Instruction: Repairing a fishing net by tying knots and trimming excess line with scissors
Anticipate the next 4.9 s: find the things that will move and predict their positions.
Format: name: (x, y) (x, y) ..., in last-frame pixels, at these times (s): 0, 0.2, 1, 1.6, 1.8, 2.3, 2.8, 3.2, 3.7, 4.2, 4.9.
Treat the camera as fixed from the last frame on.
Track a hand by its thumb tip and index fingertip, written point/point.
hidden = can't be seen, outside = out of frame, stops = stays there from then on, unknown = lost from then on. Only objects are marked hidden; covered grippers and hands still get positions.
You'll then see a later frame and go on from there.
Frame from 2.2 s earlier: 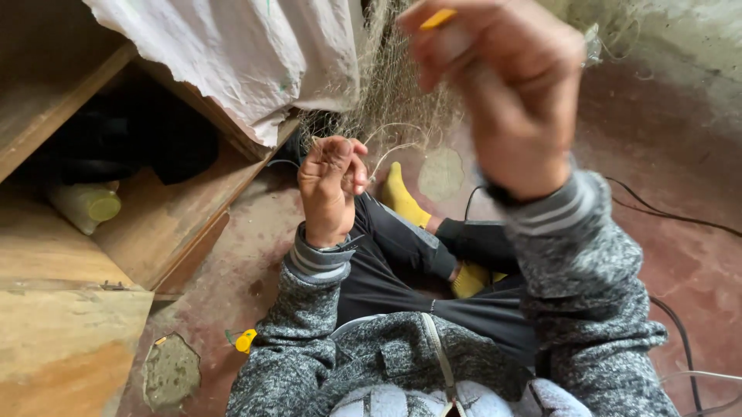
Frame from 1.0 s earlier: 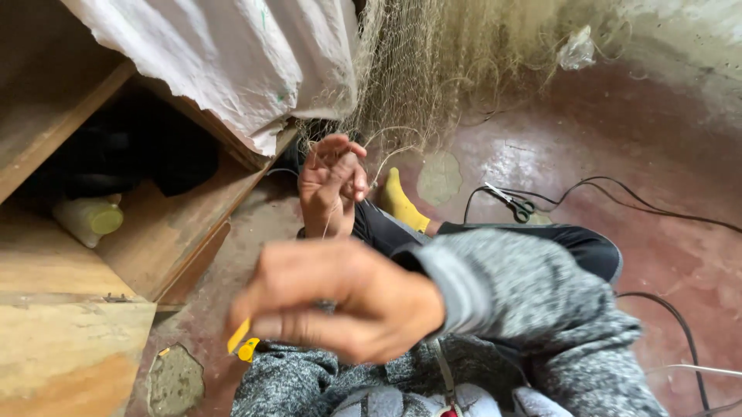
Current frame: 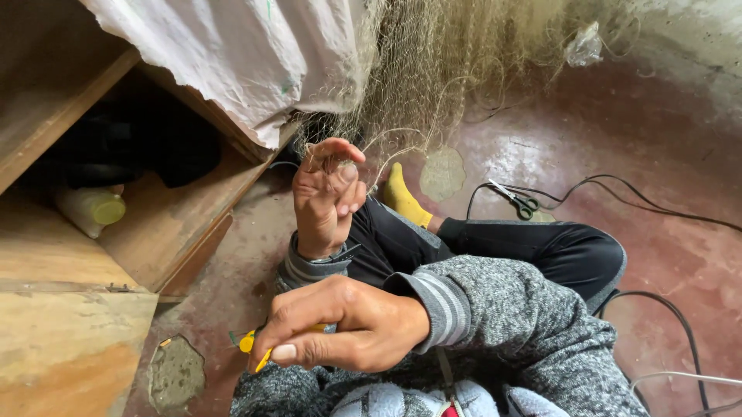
yellow netting needle: (265, 357) (269, 349) (367, 141) (377, 135) (380, 136) (406, 154) (401, 119) (482, 156) (459, 139) (444, 144) (425, 150)
pale fishing net: (414, 70) (416, 70) (411, 60) (400, 60) (400, 62) (404, 65) (409, 61) (420, 52) (420, 54) (423, 56) (422, 61)
left hand: (348, 171)/(346, 149) (337, 166)/(337, 153) (333, 150)/(335, 155) (355, 141)/(358, 143) (357, 140)/(360, 141) (371, 151)/(373, 148) (383, 135)/(384, 137) (373, 141)/(374, 144) (369, 144)/(372, 146) (372, 147)/(375, 149) (368, 150)/(371, 151)
right hand: (281, 359)/(254, 359) (283, 353)/(255, 354) (389, 137)/(382, 135) (388, 133)/(379, 134) (389, 134)/(381, 134) (384, 145)/(371, 133) (415, 128)/(409, 130) (502, 117)/(494, 120) (432, 130)/(422, 119) (412, 140)/(403, 142) (401, 145)/(399, 142)

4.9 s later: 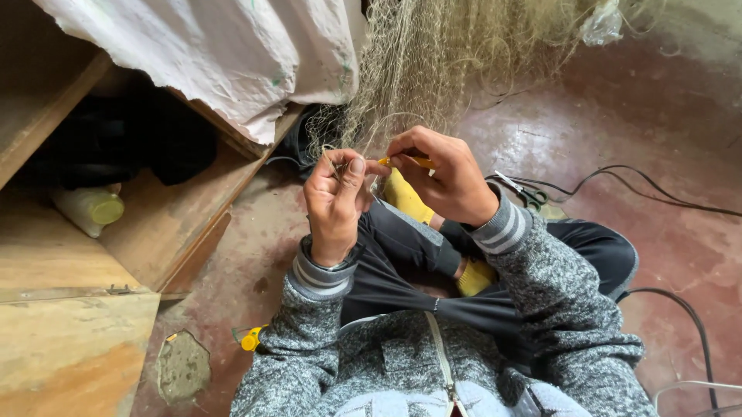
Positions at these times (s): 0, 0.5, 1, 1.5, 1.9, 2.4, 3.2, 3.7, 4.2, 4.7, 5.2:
yellow netting needle: (420, 162) (406, 166) (467, 185) (535, 207) (456, 193) (452, 215) (427, 241) (424, 255) (417, 255) (446, 310) (470, 319)
pale fishing net: (415, 64) (418, 62) (420, 59) (421, 60) (417, 63) (420, 65) (433, 64) (434, 57) (434, 57) (419, 46) (402, 40)
left hand: (358, 163)/(361, 163) (368, 167)/(371, 169) (373, 163)/(375, 164) (336, 160)/(348, 171) (331, 162)/(343, 172) (360, 157)/(366, 154) (388, 153)/(392, 154) (393, 153)/(401, 162) (380, 156)/(391, 162) (333, 149)/(349, 159) (338, 136)/(350, 143)
right hand: (393, 157)/(391, 154) (401, 162)/(392, 154) (392, 174)/(394, 172) (545, 173)/(541, 165) (433, 194)/(426, 183) (427, 223)/(419, 215) (409, 250)/(398, 245) (416, 256)/(400, 255) (416, 255)/(397, 251) (441, 282)/(428, 269) (485, 246)/(470, 283)

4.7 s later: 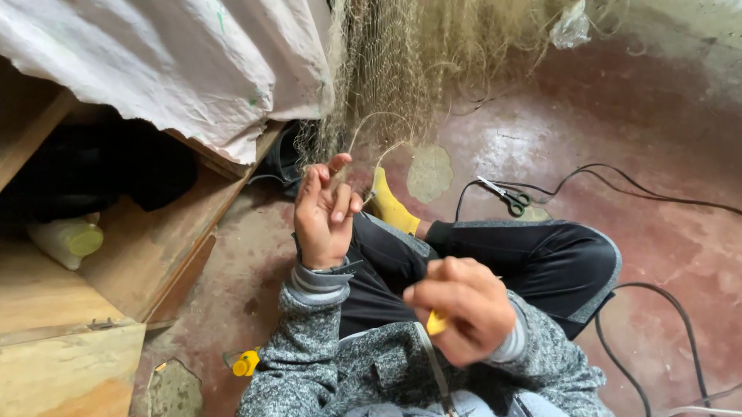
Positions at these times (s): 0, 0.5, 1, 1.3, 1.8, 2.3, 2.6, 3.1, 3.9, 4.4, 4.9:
yellow netting needle: (436, 323) (460, 331) (486, 340) (486, 340) (486, 340) (486, 340) (486, 340) (486, 340) (392, 251) (360, 240) (376, 226)
black-handled scissors: (506, 197) (506, 197) (506, 197) (488, 198) (452, 200) (425, 201) (392, 207) (374, 183) (376, 186) (377, 190) (375, 196)
pale fishing net: (390, 66) (373, 59) (372, 58) (369, 56) (353, 60) (365, 59) (369, 60) (371, 66) (370, 65) (367, 67) (362, 66)
left hand: (311, 172)/(327, 181) (316, 158)/(328, 165) (323, 158)/(332, 160) (318, 163)/(325, 161) (291, 167)/(303, 168) (298, 164)/(311, 164) (305, 167)/(317, 168) (318, 174)/(327, 174) (321, 179)/(330, 180) (322, 183)/(332, 185) (342, 186)/(336, 180)
right hand: (423, 308)/(410, 295) (462, 274)/(452, 307) (492, 178)/(496, 168) (497, 193)/(500, 196) (446, 190)/(442, 181) (420, 223)/(401, 181) (392, 229)/(389, 189) (381, 200)/(371, 167) (386, 207)/(372, 173) (379, 204)/(374, 172) (377, 207)/(374, 178)

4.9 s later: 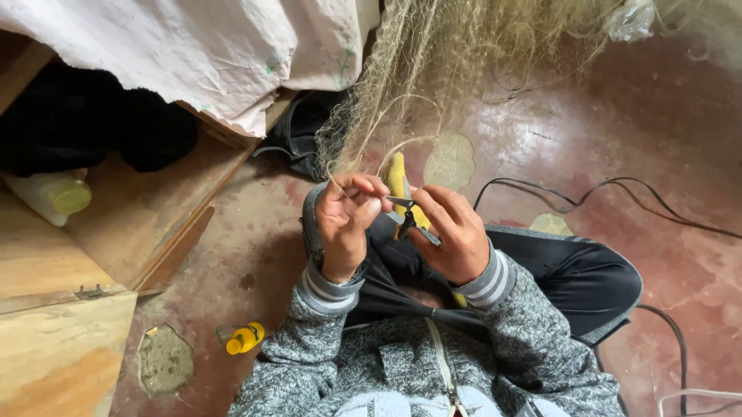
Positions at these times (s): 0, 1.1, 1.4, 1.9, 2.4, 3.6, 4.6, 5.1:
yellow netting needle: (398, 232) (395, 258) (394, 266) (397, 268) (401, 271) (388, 236) (425, 205) (473, 202)
black-handled scissors: (409, 211) (456, 209) (438, 207) (436, 207) (438, 208) (515, 188) (532, 198) (532, 198)
pale fishing net: (420, 58) (447, 65) (456, 69) (464, 59) (462, 57) (444, 39) (416, 37) (417, 50)
left hand: (376, 200)/(368, 188) (392, 206)/(380, 200) (392, 216)/(380, 210) (397, 223)/(384, 215) (399, 227)/(387, 219) (353, 203)/(347, 190) (335, 182)/(330, 170) (346, 187)/(342, 177)
right hand: (409, 223)/(412, 192) (464, 222)/(463, 197) (439, 218)/(441, 192) (433, 219)/(436, 191) (438, 219)/(437, 194) (526, 198)/(528, 190) (423, 212)/(417, 207) (449, 201)/(459, 204)

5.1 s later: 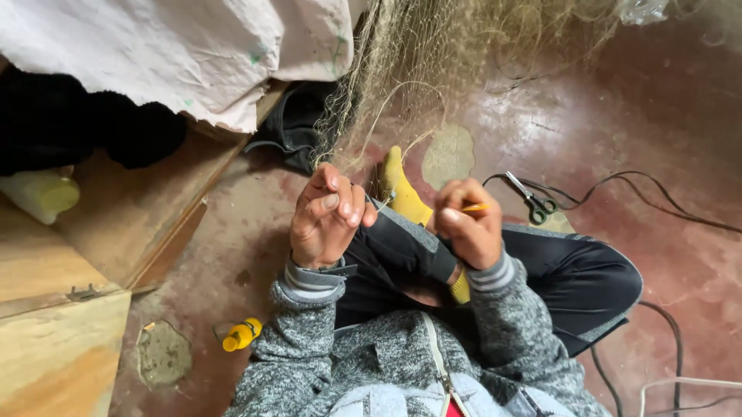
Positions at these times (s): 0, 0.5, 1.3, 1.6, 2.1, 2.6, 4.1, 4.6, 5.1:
yellow netting needle: (471, 208) (449, 200) (429, 192) stops
black-handled scissors: (531, 199) (531, 199) hidden hidden (461, 328) (445, 277) (385, 234) (402, 249) (432, 260)
pale fishing net: (409, 52) (435, 36) (425, 27) (429, 23) (433, 23) (434, 26) (444, 34) (450, 34) (458, 49)
left hand: (336, 199)/(331, 188) (385, 173)/(382, 165) (308, 172)/(325, 170) (330, 182)/(327, 169) (316, 172)/(331, 167) (353, 170)/(363, 155) (371, 181)/(378, 160) (360, 184)/(370, 166) (345, 179)/(360, 177)
right hand: (445, 210)/(455, 212) (462, 209)/(471, 194) (518, 178)/(523, 178) (474, 222)/(472, 233) (444, 330)/(425, 327) (444, 300)/(437, 260) (385, 283)/(375, 230) (400, 294)/(390, 244) (446, 309)/(417, 259)

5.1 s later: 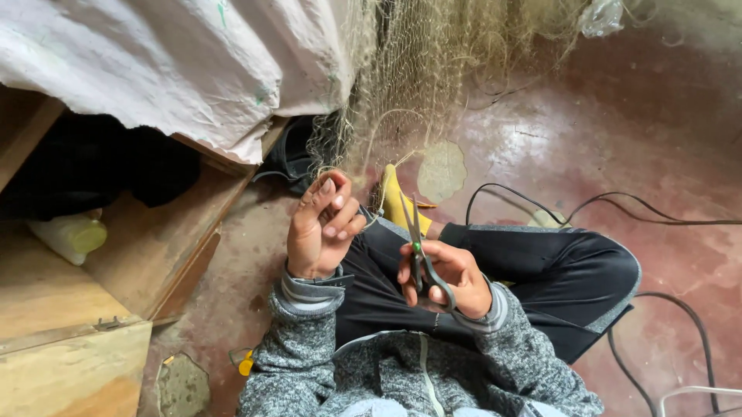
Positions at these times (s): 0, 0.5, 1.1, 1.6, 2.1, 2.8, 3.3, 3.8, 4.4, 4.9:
yellow netting needle: (424, 205) (424, 205) (424, 205) (424, 205) (424, 205) (424, 205) (424, 205) (424, 205) (434, 198) (446, 189)
black-handled scissors: (417, 251) (407, 267) (395, 247) (432, 224) (472, 203) (527, 171) (529, 158) (508, 165) (512, 182) (512, 182)
pale fishing net: (412, 64) (409, 63) (409, 73) (421, 67) (433, 74) (450, 84) (422, 80) (398, 83) (401, 82) (403, 78)
left hand: (331, 183)/(343, 179) (318, 188)/(336, 180) (304, 195)/(337, 178) (313, 193)/(320, 191) (327, 198)/(318, 170) (376, 200)/(383, 203) (357, 200)/(365, 202) (328, 193)/(335, 195) stops
right hand: (432, 293)/(403, 251) (431, 296)/(405, 253) (429, 252)/(406, 198) (462, 242)/(430, 199) (483, 242)/(453, 202) (492, 238)/(473, 193) (504, 190)/(514, 158) (496, 185)/(497, 181) (424, 205)/(424, 198) (451, 186)/(443, 176)

